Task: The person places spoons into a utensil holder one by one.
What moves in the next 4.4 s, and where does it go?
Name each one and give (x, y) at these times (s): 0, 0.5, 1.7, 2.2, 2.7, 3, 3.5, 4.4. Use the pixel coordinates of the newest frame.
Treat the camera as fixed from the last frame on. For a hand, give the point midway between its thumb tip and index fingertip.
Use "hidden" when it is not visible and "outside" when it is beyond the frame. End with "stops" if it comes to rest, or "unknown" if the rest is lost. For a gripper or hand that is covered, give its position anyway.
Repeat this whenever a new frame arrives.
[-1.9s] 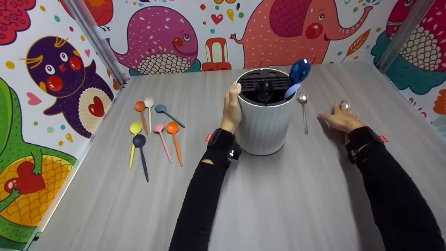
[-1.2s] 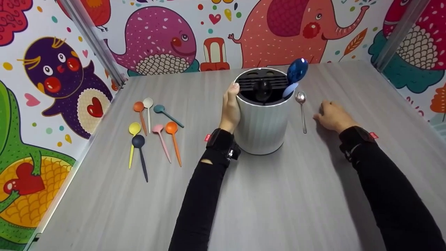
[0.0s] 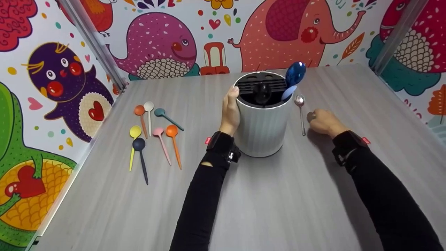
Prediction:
silver metal spoon: (312, 116) (308, 116) (310, 117) (311, 101) (316, 76) (310, 73) (300, 75) hidden
right hand: (310, 123) (301, 125) (320, 89) (339, 69) (351, 47) (339, 47) (297, 68) (278, 81)

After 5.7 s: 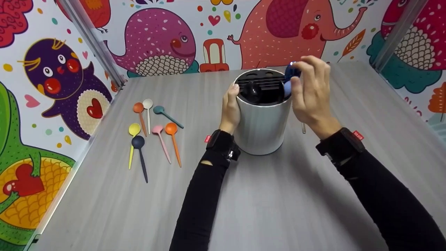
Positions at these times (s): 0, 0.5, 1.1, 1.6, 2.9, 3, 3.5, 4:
silver metal spoon: (304, 129) (304, 129) (304, 129) (303, 105) (305, 116) (304, 116) (302, 132) (308, 132)
right hand: (293, 73) (300, 80) (296, 112) (298, 120) (305, 121) (303, 121) (289, 115) (292, 108)

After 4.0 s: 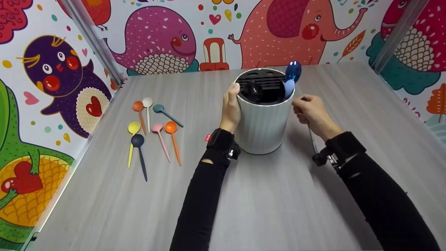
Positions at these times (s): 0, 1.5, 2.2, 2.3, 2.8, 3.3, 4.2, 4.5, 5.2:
silver metal spoon: (310, 130) (326, 86) (319, 68) (316, 71) (298, 81) (294, 84) (288, 89) (296, 87) (294, 84)
right hand: (292, 108) (358, 54) (356, 37) (344, 44) (305, 67) (291, 77) (290, 86) (302, 82) (284, 80)

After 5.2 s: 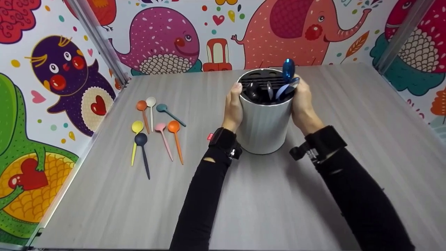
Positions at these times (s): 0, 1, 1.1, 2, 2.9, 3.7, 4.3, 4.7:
bright orange plastic spoon: (177, 141) (177, 141) (177, 141) (177, 141) hidden (183, 159) (158, 156) (177, 137)
left hand: (238, 87) (240, 87) (241, 87) (240, 87) (198, 94) (179, 127) (181, 124) (188, 120)

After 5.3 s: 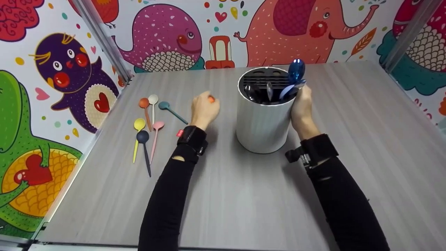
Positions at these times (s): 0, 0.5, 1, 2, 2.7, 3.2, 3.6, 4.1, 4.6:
bright orange plastic spoon: (210, 100) (219, 131) (221, 107) (238, 72) (242, 62) (249, 73) (254, 80) (253, 80) (249, 79)
left hand: (214, 105) (220, 98) (217, 70) (233, 39) (250, 64) (252, 60) (260, 66) (260, 67) (247, 67)

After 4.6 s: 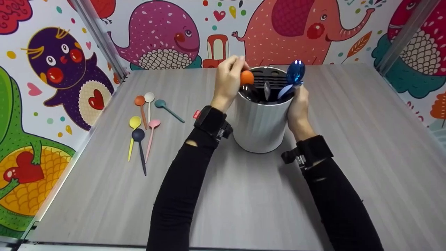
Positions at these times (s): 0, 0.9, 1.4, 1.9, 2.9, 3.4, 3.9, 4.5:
teal plastic spoon: (169, 110) (169, 110) (169, 110) (184, 119) hidden hidden hidden (225, 113)
left hand: (245, 66) (176, 78) (174, 99) (174, 105) (183, 115) (197, 115) (218, 103) (230, 75)

